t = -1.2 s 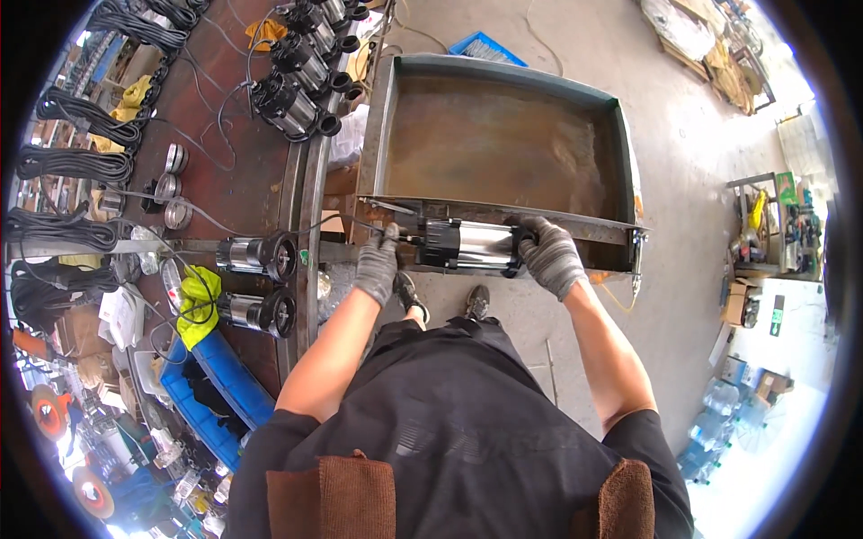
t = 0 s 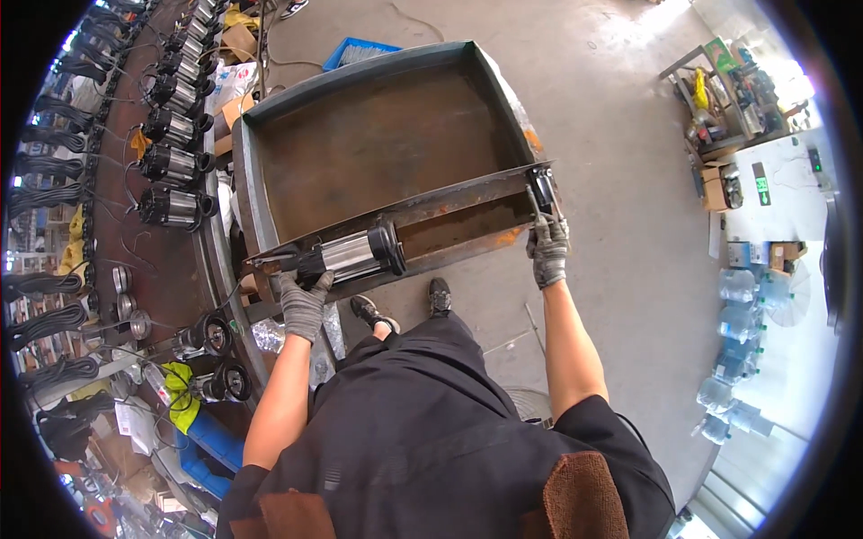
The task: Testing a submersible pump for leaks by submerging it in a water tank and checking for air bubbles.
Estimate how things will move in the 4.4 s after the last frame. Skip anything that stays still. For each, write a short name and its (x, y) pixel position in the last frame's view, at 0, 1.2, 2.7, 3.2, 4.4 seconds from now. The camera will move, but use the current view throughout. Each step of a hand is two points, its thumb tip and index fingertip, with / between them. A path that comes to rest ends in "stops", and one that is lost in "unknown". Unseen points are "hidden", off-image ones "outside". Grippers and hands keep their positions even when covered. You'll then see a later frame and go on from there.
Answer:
right hand: (543, 217)/(539, 215) (436, 223)/(421, 229) (428, 225)/(427, 226) (423, 228)/(425, 233) (458, 209)/(460, 215)

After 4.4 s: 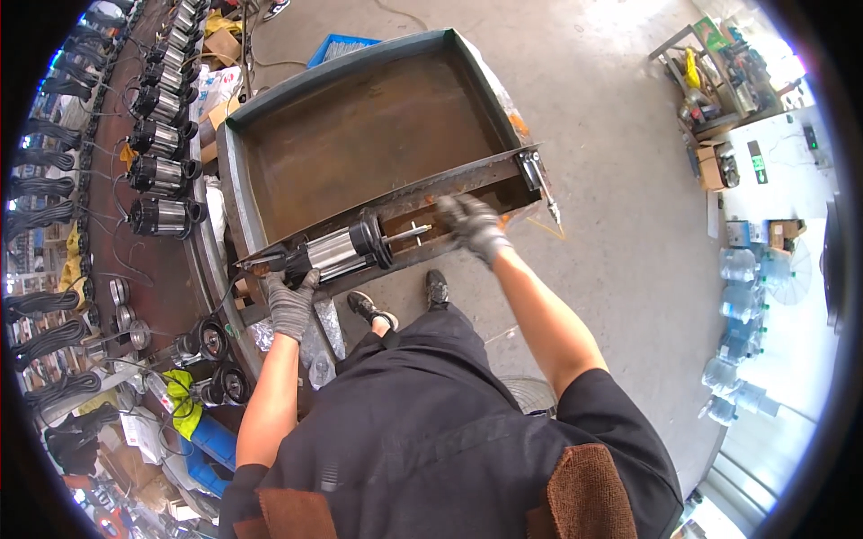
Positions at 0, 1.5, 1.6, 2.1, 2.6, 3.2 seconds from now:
black and silver submersible pump: (336, 251) (341, 252) (339, 252) (344, 252) (356, 248) (362, 244)
metal air gun with hose: (545, 189) (443, 251) (443, 252) (541, 199) (519, 192) (462, 198)
slim metal wrench: (262, 260) (262, 260) (262, 260) (262, 260) (267, 257) (266, 283)
left hand: (314, 273)/(290, 266) (321, 274)/(297, 270) (321, 273)/(297, 268) (302, 272)/(293, 268) (252, 252)/(254, 263) (257, 288)/(260, 287)
right hand: (444, 199)/(446, 205) (436, 212)/(434, 218) (435, 213)/(433, 218) (528, 164)/(538, 163) (498, 148)/(508, 136) (345, 216)/(359, 212)

